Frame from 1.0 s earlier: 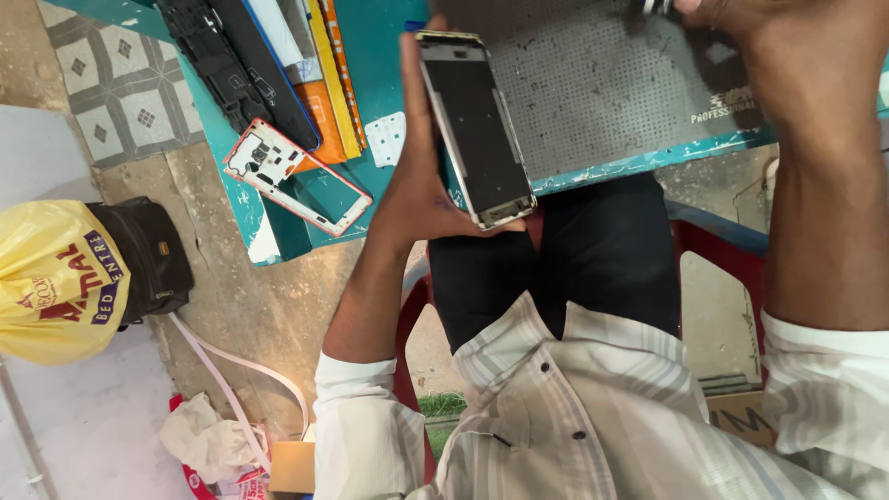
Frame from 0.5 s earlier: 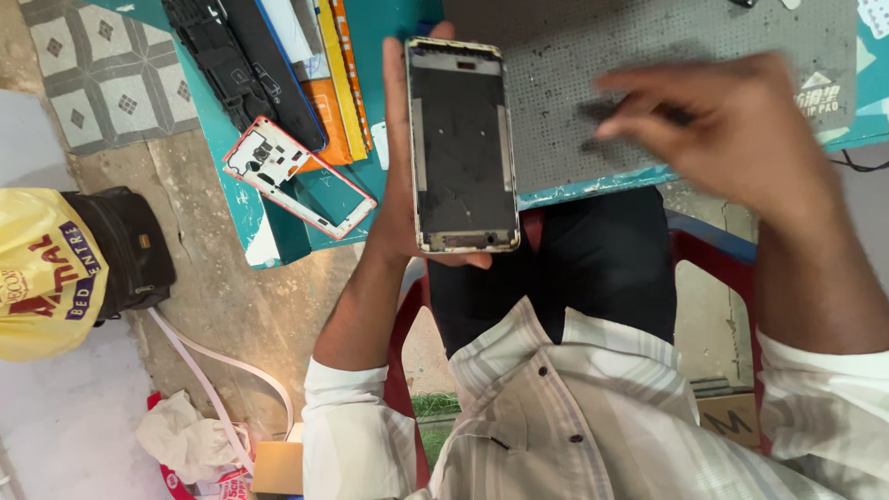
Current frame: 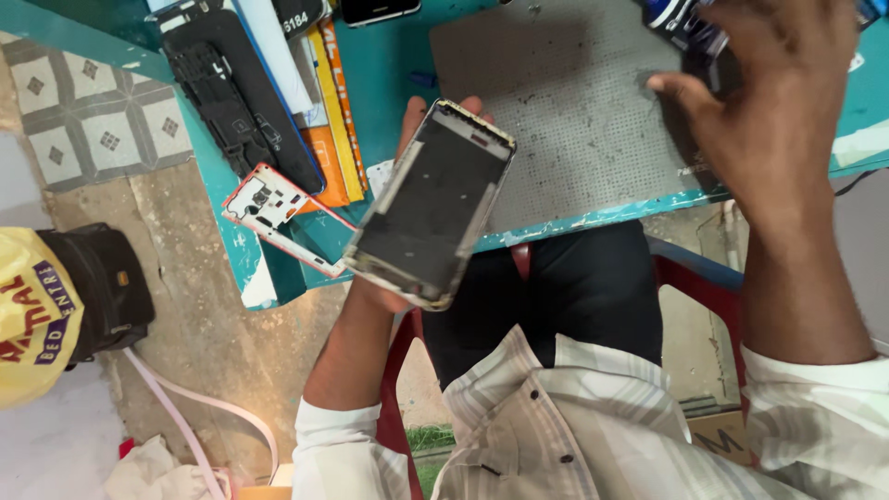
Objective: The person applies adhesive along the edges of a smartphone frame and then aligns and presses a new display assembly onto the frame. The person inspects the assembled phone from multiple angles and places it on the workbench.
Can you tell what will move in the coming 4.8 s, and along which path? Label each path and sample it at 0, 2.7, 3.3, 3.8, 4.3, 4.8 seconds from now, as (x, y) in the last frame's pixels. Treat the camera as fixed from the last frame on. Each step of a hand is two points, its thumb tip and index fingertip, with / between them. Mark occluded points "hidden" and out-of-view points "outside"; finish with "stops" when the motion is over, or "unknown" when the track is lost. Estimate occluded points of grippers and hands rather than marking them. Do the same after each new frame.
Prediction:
smartphone frame with black inner plate: (431, 203) (415, 115) (402, 132) (424, 130) (469, 171) (482, 187)
white-bezel display assembly: hidden hidden hidden outside (580, 158) (573, 162)
left hand: (390, 302)/(420, 103) (327, 142)/(403, 58) (296, 146)/(422, 63) (314, 105)/(453, 52) (409, 225)/(489, 94) (458, 287)/(491, 121)

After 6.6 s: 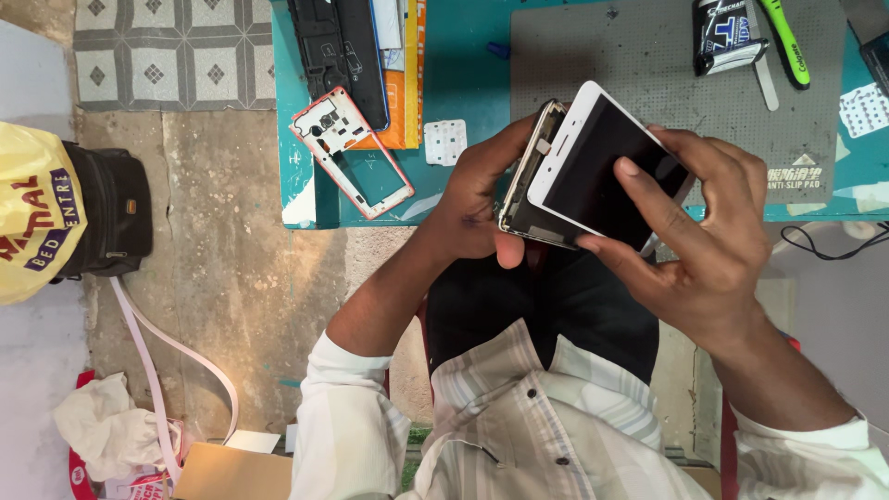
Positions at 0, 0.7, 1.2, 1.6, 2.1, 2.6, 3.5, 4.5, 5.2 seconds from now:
smartphone frame with black inner plate: (542, 181) (555, 180) (589, 221) (592, 228) (594, 232) (585, 219) (584, 222) (570, 205) (575, 187)
white-bezel display assembly: (611, 169) (618, 172) (641, 202) (640, 204) (640, 209) (622, 205) (627, 196) (631, 190) (638, 191)
left hand: (508, 268)/(551, 119) (542, 287)/(563, 118) (562, 330)/(609, 159) (569, 335)/(610, 163) (571, 339)/(617, 169) (565, 326)/(604, 160) (556, 328)/(605, 161) (515, 290)/(585, 163) (528, 280)/(582, 135)
right hand: (574, 247)/(615, 168) (596, 242)/(650, 149) (614, 267)/(623, 216) (616, 270)/(624, 217) (611, 273)/(619, 213) (588, 279)/(628, 194) (592, 266)/(625, 201) (601, 259)/(627, 188) (601, 270)/(639, 192)

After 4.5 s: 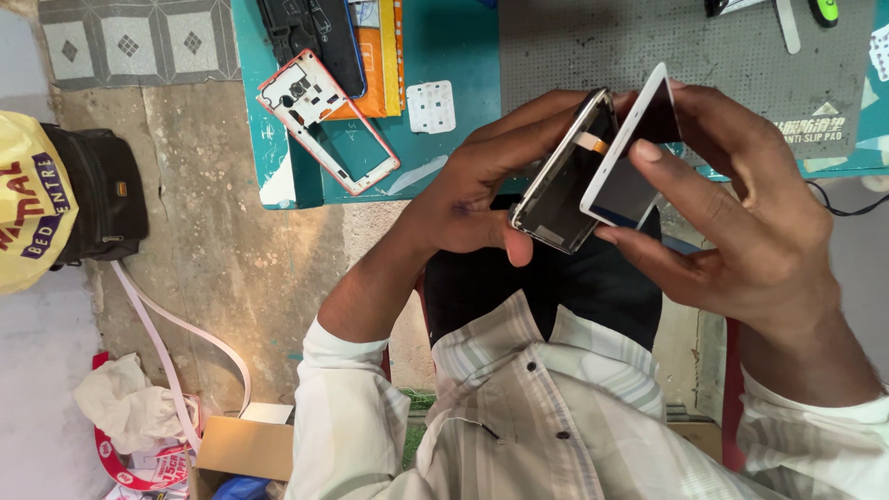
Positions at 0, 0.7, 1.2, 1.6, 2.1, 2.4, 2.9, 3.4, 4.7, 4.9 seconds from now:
smartphone frame with black inner plate: (567, 169) (572, 149) (582, 146) (582, 145) (575, 143) (575, 144) (576, 149) (574, 151) (584, 180) (582, 182)
white-bezel display assembly: (633, 150) (641, 151) (626, 159) (621, 158) (617, 163) (616, 165) (615, 168) (618, 169) (630, 199) (631, 198)
left hand: (509, 264)/(583, 122) (522, 254)/(580, 89) (549, 263)/(573, 87) (548, 260)/(571, 91) (539, 260)/(571, 92) (539, 262)/(571, 93) (536, 262)/(570, 97) (537, 269)/(581, 91) (544, 296)/(603, 121) (539, 296)/(601, 124)
right hand: (601, 226)/(629, 148) (601, 238)/(642, 153) (589, 241)/(627, 161) (589, 241)/(620, 162) (589, 244)/(614, 171) (588, 250)/(612, 175) (588, 250)/(611, 178) (593, 237)/(612, 171) (623, 256)/(602, 234) (623, 256)/(602, 234)

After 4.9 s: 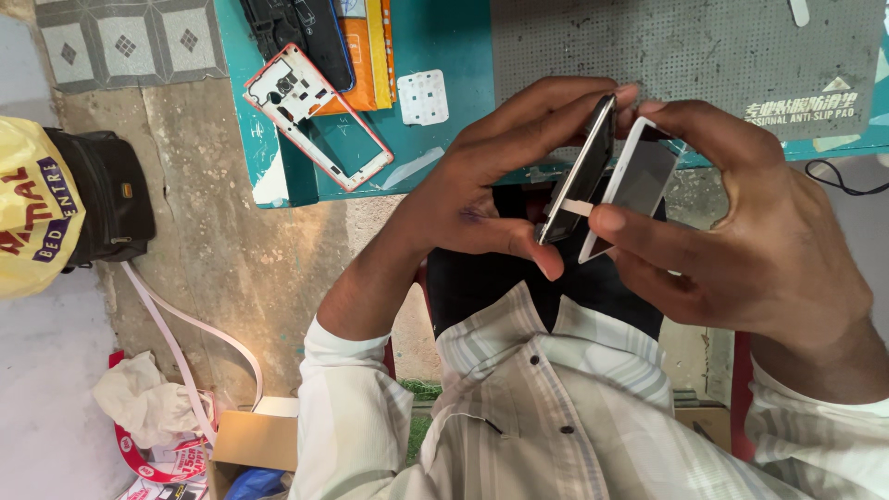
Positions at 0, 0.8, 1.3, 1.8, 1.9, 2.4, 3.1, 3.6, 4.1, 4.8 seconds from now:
smartphone frame with black inner plate: (581, 171) (569, 150) (581, 137) (570, 146) (577, 152) (531, 119) (515, 116) (519, 110) (543, 121) (552, 131)
white-bezel display assembly: (632, 186) (658, 167) (676, 142) (668, 128) (665, 125) (709, 115) (687, 108) (677, 106) (651, 117) (629, 124)
left hand: (539, 289)/(599, 109) (609, 261)/(557, 50) (613, 247)/(549, 53) (522, 233)/(580, 81) (530, 240)/(592, 94) (442, 141)/(549, 32) (417, 125)/(534, 37) (425, 126)/(532, 41) (465, 160)/(562, 66) (495, 182)/(563, 78)
right hand: (626, 246)/(602, 224) (638, 249)/(644, 191) (648, 226)/(666, 165) (629, 217)/(653, 134) (626, 211)/(647, 129) (646, 206)/(762, 41) (647, 190)/(834, 24) (630, 179)/(821, 1) (618, 202)/(676, 89) (602, 204)/(638, 113)

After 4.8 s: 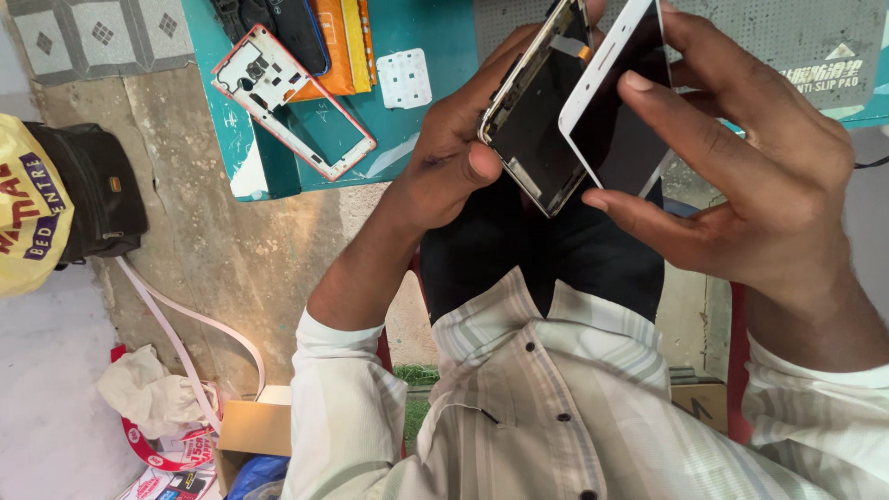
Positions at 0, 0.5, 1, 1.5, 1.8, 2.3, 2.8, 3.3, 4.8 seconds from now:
smartphone frame with black inner plate: (539, 111) (538, 112) (540, 111) (537, 111) (536, 111) (547, 111) (564, 109) (582, 121) (579, 129)
white-bezel display assembly: (621, 100) (617, 101) (621, 102) (620, 100) (620, 100) (619, 105) (634, 107) (641, 112) (627, 118)
left hand: (480, 168)/(551, 52) (479, 170)/(556, 49) (480, 173)/(554, 56) (478, 173)/(546, 56) (476, 171)/(545, 57) (497, 194)/(557, 52) (515, 210)/(566, 51) (542, 240)/(578, 76) (531, 249)/(587, 70)
right hand: (595, 186)/(629, 88) (599, 189)/(622, 93) (602, 189)/(626, 91) (601, 184)/(630, 86) (601, 186)/(630, 83) (605, 184)/(620, 94) (625, 179)/(633, 82) (623, 187)/(614, 105) (610, 201)/(616, 112)

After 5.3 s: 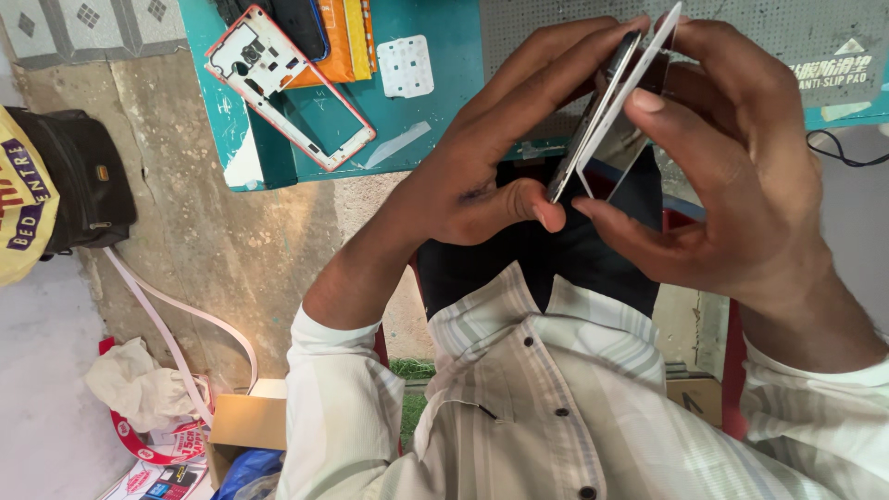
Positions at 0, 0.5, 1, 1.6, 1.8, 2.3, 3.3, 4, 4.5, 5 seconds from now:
smartphone frame with black inner plate: (593, 117) (594, 118) (594, 116) (578, 119) (567, 115) (545, 95) (549, 101) (556, 112) (549, 105) (544, 106)
white-bezel display assembly: (626, 111) (623, 109) (621, 105) (614, 99) (606, 100) (633, 101) (607, 118) (600, 116) stops
left hand: (544, 237)/(588, 62) (546, 232)/(594, 64) (549, 224)/(600, 61) (520, 210)/(582, 69) (514, 199)/(574, 62) (503, 181)/(538, 23) (495, 172)/(561, 26) (500, 161)/(569, 47) (496, 155)/(563, 37) (488, 149)/(558, 30)
right hand: (589, 195)/(634, 101) (583, 190)/(622, 107) (580, 191)/(621, 109) (577, 188)/(618, 91) (578, 196)/(612, 84) (618, 183)/(637, 81) (584, 207)/(613, 107) (582, 196)/(600, 101) (587, 193)/(593, 101) (586, 193)/(591, 105)

